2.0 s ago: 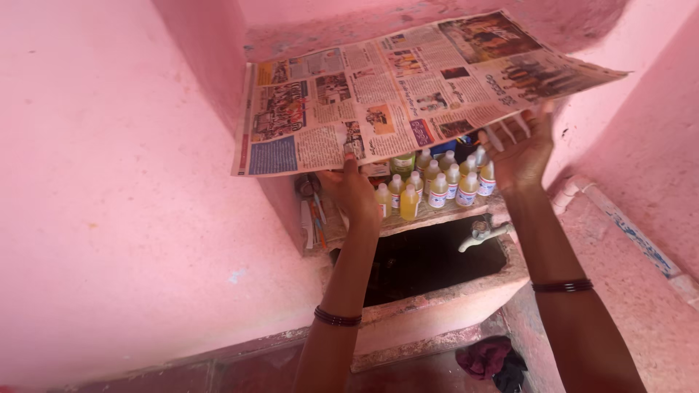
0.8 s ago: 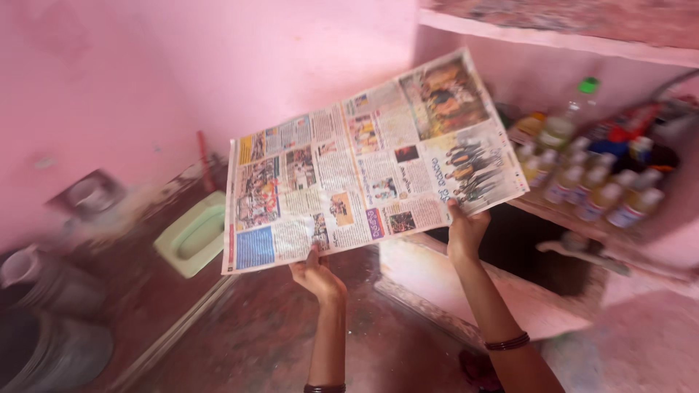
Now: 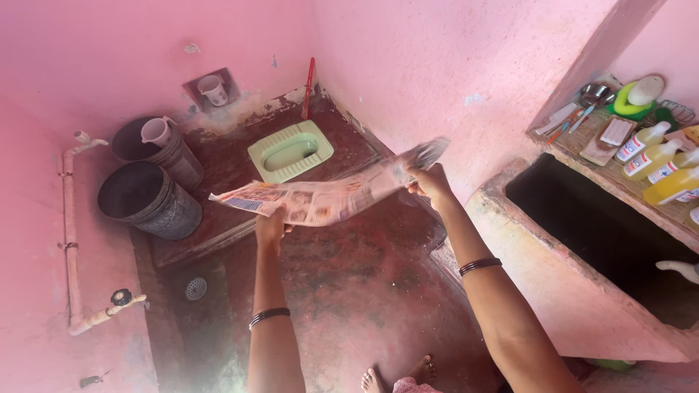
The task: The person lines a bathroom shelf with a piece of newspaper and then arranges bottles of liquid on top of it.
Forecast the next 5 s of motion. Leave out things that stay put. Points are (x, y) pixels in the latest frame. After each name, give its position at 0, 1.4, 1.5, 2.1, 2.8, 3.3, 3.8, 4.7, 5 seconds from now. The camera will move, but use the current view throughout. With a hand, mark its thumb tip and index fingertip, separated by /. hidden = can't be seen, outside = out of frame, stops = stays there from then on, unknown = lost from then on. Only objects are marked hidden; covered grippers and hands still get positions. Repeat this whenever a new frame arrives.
newspaper sheet: (333, 196) (379, 233) (394, 231) (454, 234) (615, 80) (647, 68) (681, 66) outside outside
left hand: (282, 206)/(284, 205) (320, 211)/(327, 207) (333, 213)/(340, 212) (366, 199)/(368, 196) (465, 141)/(463, 128) (491, 103)/(494, 92) (528, 79)/(526, 65) (587, 103)/(589, 22) outside
right hand: (404, 169)/(408, 177) (425, 203)/(441, 184) (422, 214)/(439, 189) (553, 261)/(614, 203) outside outside outside outside outside

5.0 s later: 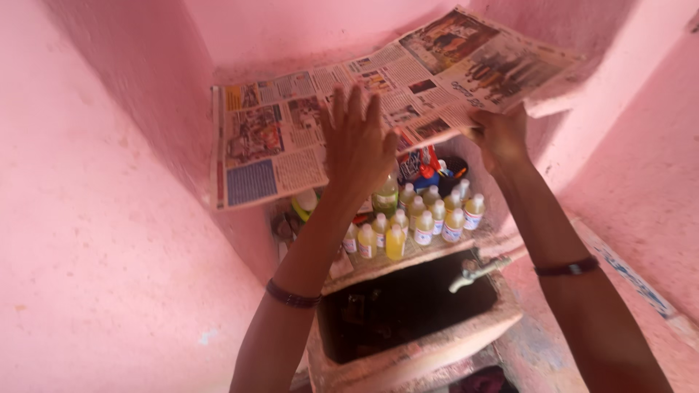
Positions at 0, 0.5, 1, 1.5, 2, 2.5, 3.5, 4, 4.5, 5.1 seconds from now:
newspaper sheet: (366, 109) (356, 103) (352, 107) (349, 106) (345, 103) (343, 102) (342, 98) (340, 99) (342, 97) (348, 100)
left hand: (395, 130)/(373, 92) (409, 163)/(406, 115) (366, 112)/(346, 82) (349, 114)/(330, 89) (344, 113)/(327, 100) (341, 112)/(326, 96) (323, 102)/(292, 81) (319, 105)/(293, 88) (318, 101)/(294, 85) (320, 102)/(312, 95)
right hand: (473, 108)/(497, 83) (539, 125)/(600, 94) (394, 98)/(390, 81) (273, 78)/(253, 66) (289, 53)/(280, 48) (276, 67)/(261, 60) unknown

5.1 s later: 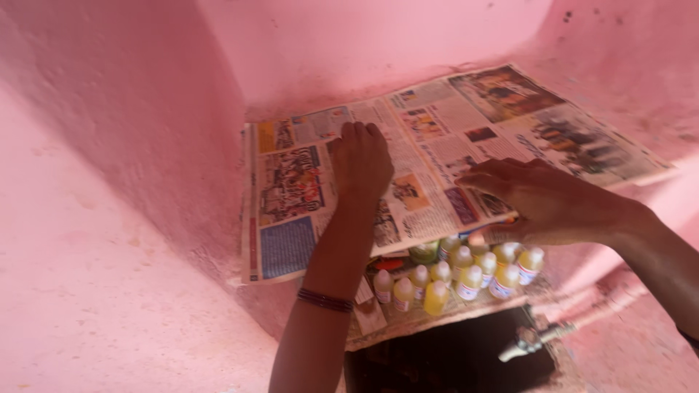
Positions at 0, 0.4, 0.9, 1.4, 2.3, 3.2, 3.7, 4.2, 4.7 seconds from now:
newspaper sheet: (413, 151) (419, 154) (471, 198) (533, 291) outside outside hidden (616, 245) (479, 205)
left hand: (376, 148)/(367, 139) (451, 174)/(456, 148) (550, 316)/(514, 271) (580, 381)/(567, 344) outside/(595, 360) outside unknown
right hand: (478, 231)/(461, 176) (495, 225)/(470, 194) (580, 271)/(555, 244) outside/(654, 383) outside outside unknown

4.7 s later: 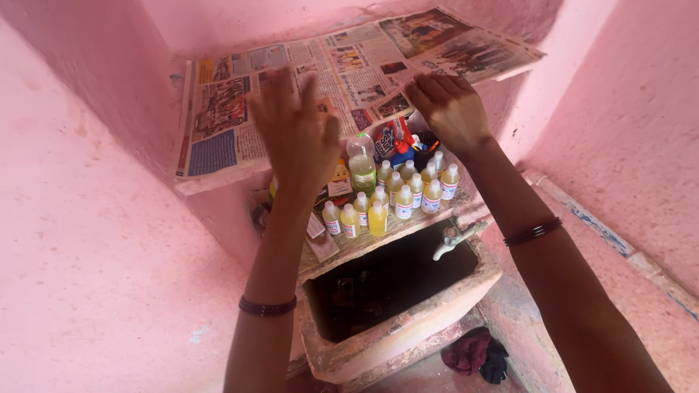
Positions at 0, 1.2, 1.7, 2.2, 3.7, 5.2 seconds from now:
newspaper sheet: (333, 79) (324, 66) (333, 63) (327, 68) (330, 66) (344, 62)
left hand: (332, 118)/(310, 78) (350, 114)/(329, 91) (349, 113)/(323, 95) (343, 109)/(317, 103) (342, 108)/(312, 104) (331, 116)/(306, 106)
right hand: (420, 102)/(411, 84) (404, 71)/(398, 54) (381, 80)/(384, 67) (450, 57)/(480, 27) (482, 31)/(479, 25) (422, 50)/(427, 42)

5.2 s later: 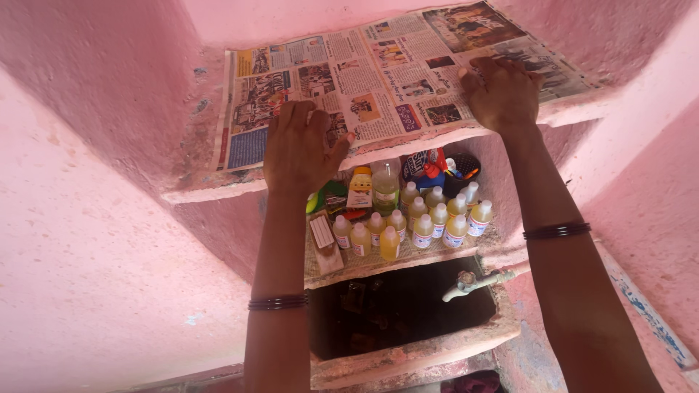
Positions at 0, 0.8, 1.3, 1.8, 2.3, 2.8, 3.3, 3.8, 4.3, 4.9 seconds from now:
small white-capped bottle of yellow liquid: (455, 230) (455, 230) (455, 230) (455, 230) (455, 230) (455, 230) (450, 229) (452, 230) (476, 217) (530, 37)
left hand: (348, 139)/(322, 124) (344, 138)/(319, 114) (370, 110)/(341, 76) (397, 101)/(377, 78) (391, 90)/(365, 66) (390, 90)/(364, 65) (388, 84)/(367, 72) (390, 83)/(370, 74) (390, 93)/(371, 75) (388, 100)/(369, 82)
right hand: (467, 75)/(476, 64) (465, 71)/(472, 57) (453, 93)/(476, 62) (450, 89)/(471, 61) (464, 62)/(471, 51) (481, 164)/(503, 152) (442, 238)/(466, 215) (441, 234)/(464, 215) (464, 217)/(489, 205) (525, 41)/(559, 17)

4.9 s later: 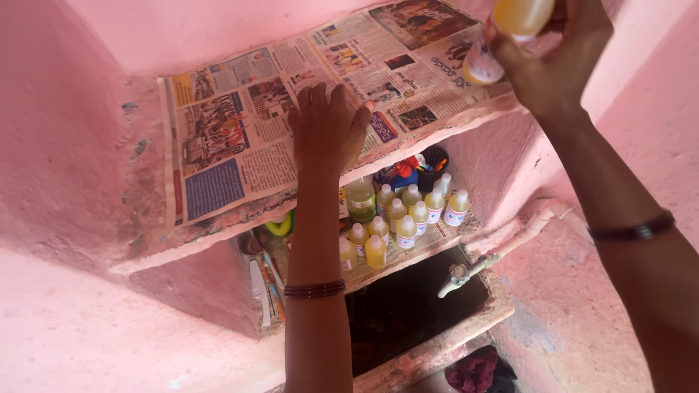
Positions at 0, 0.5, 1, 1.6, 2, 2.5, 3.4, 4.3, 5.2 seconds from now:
newspaper sheet: (336, 87) (331, 89) (329, 92) (326, 94) (325, 97) (324, 99) (324, 101) (325, 103) (331, 111)
small white-capped bottle of yellow liquid: (507, 33) (488, 15) (482, 13) (478, 8) (476, 3) outside outside outside hidden
left hand: (364, 112)/(340, 96) (366, 109)/(340, 89) (362, 110)/(344, 84) (436, 65)/(406, 32) (436, 68)/(412, 43) (435, 68)/(407, 43) (440, 67)/(411, 54) (449, 70)/(441, 40) (395, 271)/(384, 252)
right hand: (500, 37)/(531, 9) (481, 18)/outside (470, 27)/outside (458, 24)/outside (458, 12)/outside outside outside (525, 95)/(510, 88) (421, 256)/(411, 235)

